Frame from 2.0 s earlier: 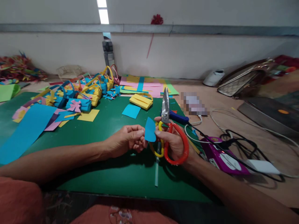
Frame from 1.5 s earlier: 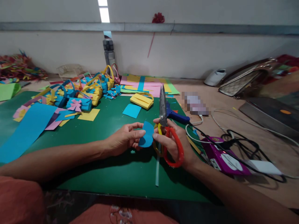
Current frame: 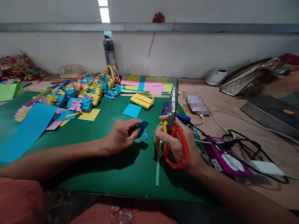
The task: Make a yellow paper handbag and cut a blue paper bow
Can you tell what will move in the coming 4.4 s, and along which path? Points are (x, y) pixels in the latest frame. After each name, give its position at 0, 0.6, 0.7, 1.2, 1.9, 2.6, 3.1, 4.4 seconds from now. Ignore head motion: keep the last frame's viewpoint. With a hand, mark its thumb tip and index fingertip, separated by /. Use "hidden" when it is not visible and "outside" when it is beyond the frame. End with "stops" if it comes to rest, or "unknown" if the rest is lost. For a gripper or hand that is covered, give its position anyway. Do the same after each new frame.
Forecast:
scissors with red and yellow handles: (170, 124) (166, 128) (167, 127) (169, 128) (178, 119) (162, 131) (178, 117) (167, 123)
blue paper bow cutout: (142, 128) (151, 133) (151, 133) (152, 136) (150, 129) (148, 147) (150, 134) (148, 132)
left hand: (142, 129)/(146, 128) (143, 138)/(144, 139) (143, 138)/(144, 140) (154, 146)/(152, 141) (145, 125)/(142, 131) (144, 134)/(145, 138) (143, 129)/(139, 128) (151, 135)/(153, 130)
right hand: (154, 130)/(159, 120) (152, 132)/(157, 121) (152, 133)/(157, 121) (152, 136)/(157, 122) (162, 128)/(166, 114) (153, 142)/(152, 128) (161, 122)/(165, 113) (154, 128)/(158, 120)

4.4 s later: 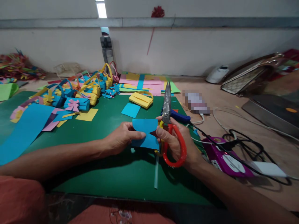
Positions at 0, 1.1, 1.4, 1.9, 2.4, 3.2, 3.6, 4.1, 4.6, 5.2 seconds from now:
scissors with red and yellow handles: (165, 123) (185, 110) (168, 118) (164, 119) (171, 117) (166, 135) (165, 135) (164, 134) (166, 139) (166, 137)
blue paper bow cutout: (146, 133) (163, 112) (150, 121) (148, 125) (137, 103) (134, 99) (136, 101) (136, 102) stops
left hand: (149, 136)/(151, 130) (144, 101)/(146, 106) (146, 116)/(145, 125) (148, 123)/(142, 128) (137, 101)/(134, 106) (135, 99)/(130, 104) (136, 100)/(132, 103) (136, 100)/(133, 104) (136, 101)/(135, 105) (136, 103)/(136, 106)
right hand: (152, 129)/(156, 120) (165, 116)/(170, 110) (155, 124)/(159, 117) (150, 127)/(157, 120) (172, 119)/(162, 115) (160, 143)/(158, 140) (160, 144)/(156, 139) (161, 143)/(155, 139) (158, 151)/(157, 141) (159, 149)/(155, 140)

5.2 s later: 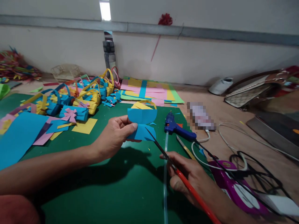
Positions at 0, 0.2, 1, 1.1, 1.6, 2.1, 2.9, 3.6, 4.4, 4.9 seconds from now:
right hand: (164, 179)/(159, 165) (165, 178)/(159, 164) (166, 178)/(160, 165) (166, 177)/(159, 165) (166, 176)/(160, 168) (167, 175)/(162, 169) (165, 182)/(161, 170) (164, 178)/(164, 174) (167, 176)/(164, 175) (164, 177)/(163, 173)

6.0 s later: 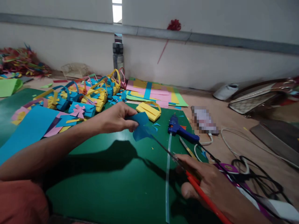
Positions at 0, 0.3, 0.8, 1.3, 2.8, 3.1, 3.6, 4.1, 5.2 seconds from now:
scissors with red and yellow handles: (181, 167) (179, 166) (174, 166) (171, 165) stops
blue paper bow cutout: (142, 126) (144, 118) (143, 118) (146, 120) (146, 121) (147, 122) (147, 121) (147, 121) (148, 124)
left hand: (138, 126)/(137, 129) (145, 119)/(143, 121) (145, 117)/(145, 119) (147, 120)/(144, 122) (146, 121)/(143, 124) (146, 122)/(142, 124) (146, 121)/(142, 124) (147, 122)/(143, 124) (148, 123)/(142, 126)

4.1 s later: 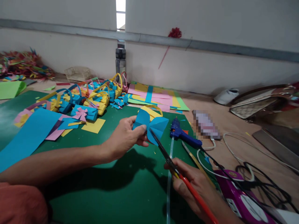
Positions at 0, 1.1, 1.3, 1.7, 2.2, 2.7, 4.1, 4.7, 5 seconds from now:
scissors with red and yellow handles: (174, 169) (173, 169) (173, 169) (175, 168) (174, 168) (177, 171) (190, 167) (187, 166) (184, 166)
blue paper bow cutout: (150, 126) (151, 128) (151, 128) (152, 126) (150, 126) (146, 116) (156, 119) (157, 121) (159, 125)
left hand: (150, 126)/(145, 128) (151, 127)/(145, 130) (151, 127)/(145, 131) (154, 130)/(149, 129) (151, 125)/(149, 129) (147, 114)/(144, 116) (157, 117)/(151, 121) (159, 120)/(153, 124) (161, 125)/(156, 127)
right hand: (167, 176)/(166, 175) (167, 175)/(165, 176) (166, 175)/(164, 176) (168, 174)/(164, 174) (174, 180)/(163, 174) (195, 198)/(164, 173) (193, 178)/(180, 173) (186, 180)/(177, 173) (180, 174)/(178, 175)

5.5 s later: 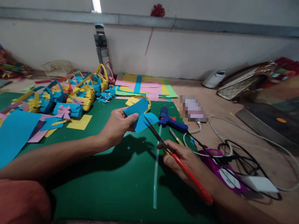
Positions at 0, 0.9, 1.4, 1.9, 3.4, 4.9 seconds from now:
scissors with red and yellow handles: (164, 147) (158, 140) (160, 141) (161, 142) stops
blue paper bow cutout: (141, 115) (137, 110) (139, 112) (139, 112) stops
right hand: (159, 155)/(161, 155) (156, 140)/(153, 148) (158, 141)/(154, 149) (159, 142)/(155, 150) (156, 147)/(156, 153) (155, 151)/(156, 151)

